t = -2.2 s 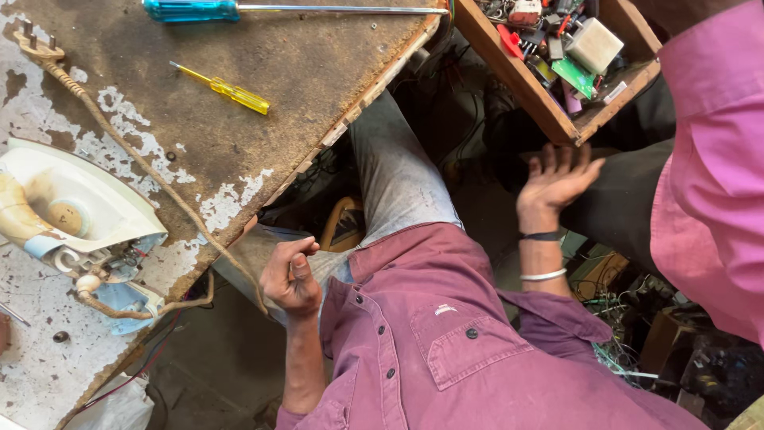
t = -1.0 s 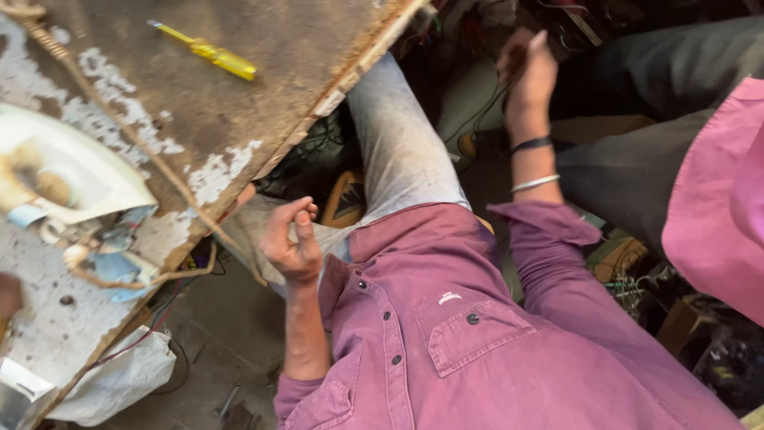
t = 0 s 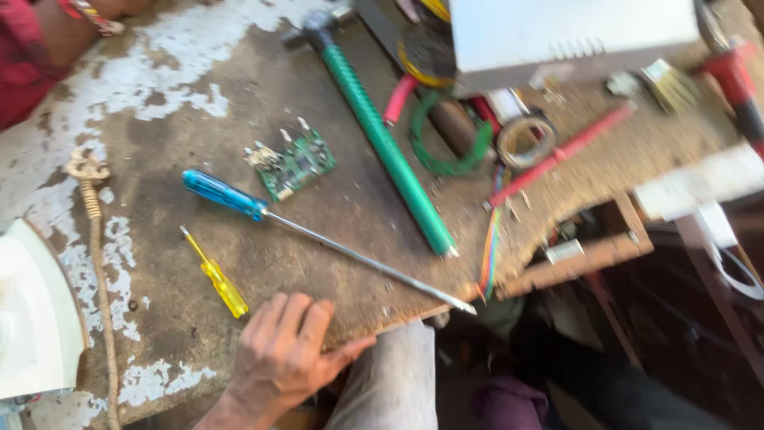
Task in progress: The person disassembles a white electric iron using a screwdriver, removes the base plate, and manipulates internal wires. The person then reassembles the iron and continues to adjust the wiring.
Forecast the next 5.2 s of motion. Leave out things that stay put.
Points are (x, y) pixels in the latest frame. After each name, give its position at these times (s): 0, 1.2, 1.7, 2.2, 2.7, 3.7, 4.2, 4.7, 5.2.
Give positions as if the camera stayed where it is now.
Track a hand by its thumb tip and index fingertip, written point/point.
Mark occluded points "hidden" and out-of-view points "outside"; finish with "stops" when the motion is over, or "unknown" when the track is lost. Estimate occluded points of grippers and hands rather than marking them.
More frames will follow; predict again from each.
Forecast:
grey two-wire test lead cable: hidden (520, 319) outside outside (48, 421) outside (187, 369) outside (203, 418)
left hand: (373, 338)/(326, 306) (384, 305)/(347, 262) outside outside outside/(210, 411) outside outside outside (193, 414)/(216, 403)
right hand: (490, 277)/(487, 286) (511, 310)/(491, 333) outside (133, 336)/(112, 375) outside outside (586, 312)/(591, 303) (527, 342)/(536, 335) outside/(189, 427)

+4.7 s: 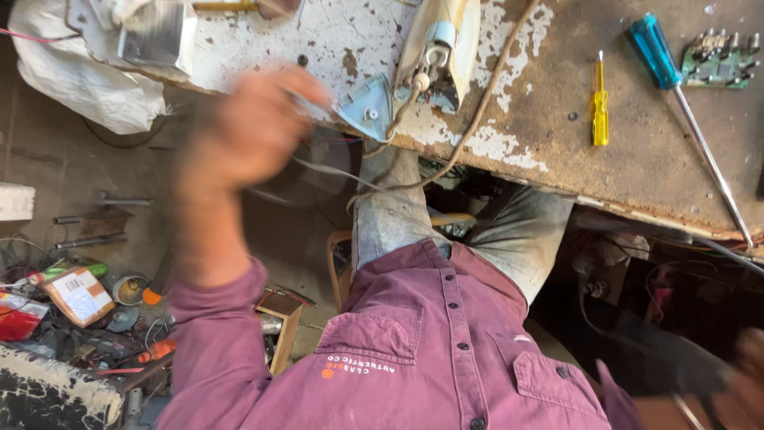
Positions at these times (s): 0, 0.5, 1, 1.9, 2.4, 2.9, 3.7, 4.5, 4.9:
grey two-wire test lead cable: (376, 188) (504, 195) (525, 205) (634, 258) (511, 232) (455, 236) (458, 230) (446, 228) (445, 227)
left hand: (270, 74)/(281, 80) (484, 187)/(483, 191) (434, 172)/(428, 190) (436, 208)/(440, 187) (455, 173)/(461, 163) (419, 149)/(439, 161) (408, 144)/(425, 155) (407, 146)/(423, 156) (404, 149)/(420, 159)
right hand: (730, 296)/(727, 296) (494, 215)/(507, 194) (684, 300)/(693, 284) outside outside outside outside outside outside

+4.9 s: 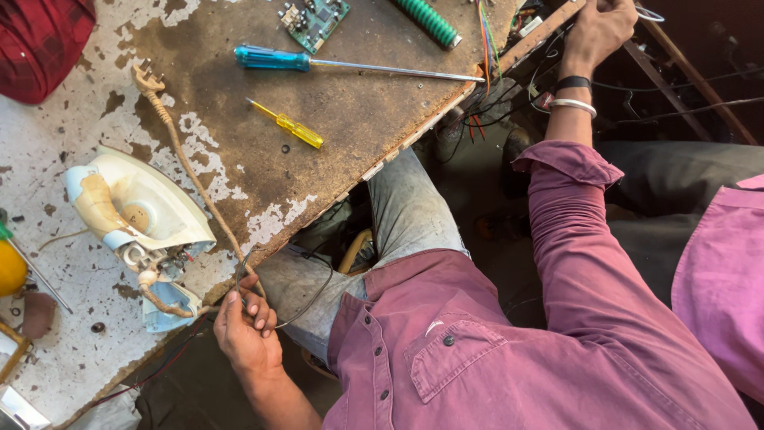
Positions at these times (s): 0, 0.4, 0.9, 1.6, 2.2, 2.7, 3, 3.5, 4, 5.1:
grey two-wire test lead cable: (320, 293) (319, 295) (305, 296) (262, 253) (274, 287) (273, 279) (271, 281) (266, 284) (252, 283) (246, 290)
left hand: (229, 292)/(251, 279) (232, 294)/(254, 281) (243, 288)/(258, 276) (269, 274)/(262, 266) (256, 288)/(257, 282) (231, 297)/(224, 292) (227, 302)/(220, 295) (221, 307)/(210, 304) (202, 308)/(198, 321) (192, 296)/(186, 303)
right hand: outside/(595, 1) outside outside (307, 252)/(299, 243) (253, 263)/(256, 260) (251, 229)/(246, 230) (254, 233)/(247, 232) (248, 235)/(244, 234) (239, 227)/(238, 229) (222, 243)/(213, 243)

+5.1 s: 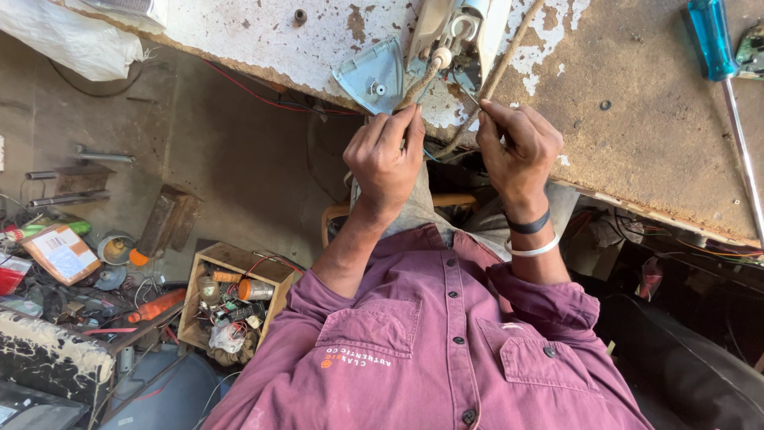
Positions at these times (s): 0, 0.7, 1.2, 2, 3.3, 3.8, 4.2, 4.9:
grey two-wire test lead cable: (448, 162) (443, 159) (429, 148) (432, 146) (437, 148) (435, 148) (432, 152) (432, 153)
left hand: (419, 110)/(413, 108) (417, 105)/(411, 100) (393, 80)/(398, 58) (401, 70)/(397, 52) (403, 74)/(397, 63) stops
right hand: (484, 112)/(486, 104) (485, 114)/(486, 106) (489, 110)/(490, 102) (489, 109)/(489, 101) (477, 99)/(477, 92) (472, 99)/(473, 94) (471, 95)/(471, 91) (477, 89)/(477, 88)

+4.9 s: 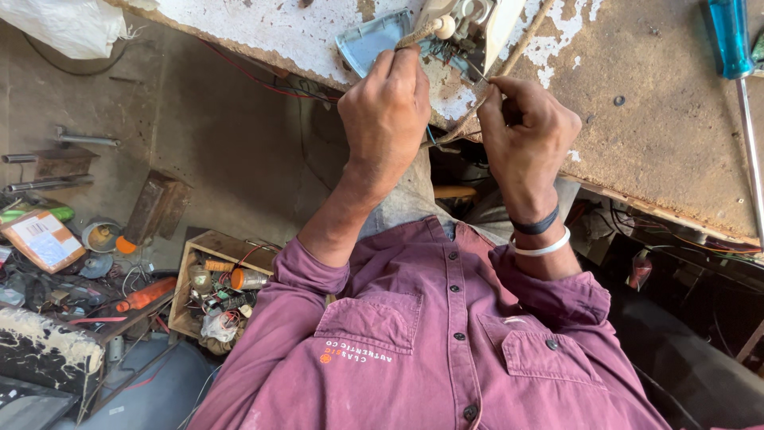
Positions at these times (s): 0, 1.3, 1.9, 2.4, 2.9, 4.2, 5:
white electric iron: (470, 24) (470, 24) (470, 24) (470, 24) (481, 5) hidden (488, 12)
grey two-wire test lead cable: (446, 148) (458, 144) (453, 128) (427, 127) (397, 115) (407, 118) (410, 114)
left hand: (419, 65)/(413, 53) (424, 92)/(419, 78) (445, 152)/(444, 142) (422, 130)/(421, 121) (401, 131)/(398, 121) (405, 122)/(405, 114) (407, 123)/(409, 116)
right hand: (496, 85)/(497, 83) (493, 109)/(497, 105) (472, 154)/(486, 143) (512, 115)/(516, 103) (495, 11)/outside unknown

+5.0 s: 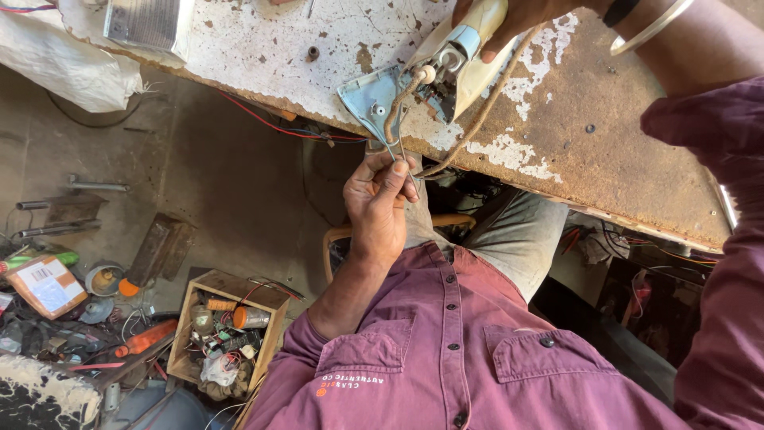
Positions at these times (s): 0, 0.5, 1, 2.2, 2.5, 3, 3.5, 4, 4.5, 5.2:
white electric iron: (463, 50) (460, 49) (466, 90) stops
grey two-wire test lead cable: (400, 159) (405, 159) (437, 170) (452, 190) (453, 188) (456, 188) (457, 188) (459, 190) (480, 217) (528, 218)
left hand: (399, 168)/(400, 161) (405, 168)/(405, 159) (438, 180)/(438, 175) (425, 142)/(416, 141) (425, 137)/(418, 137) (426, 135)/(418, 135) (429, 133)/(422, 133) (429, 133)/(423, 131) (431, 191)/(432, 188) (498, 206)/(497, 199)
right hand: (480, 62)/(454, 32) (480, 54)/(449, 30) (574, 29)/outside (497, 149)/(496, 141) (494, 149)/(494, 140) (492, 148)/(493, 140) (495, 148)/(495, 140) (494, 147)/(495, 140) (506, 202)/(507, 195) (604, 211)/(592, 201)

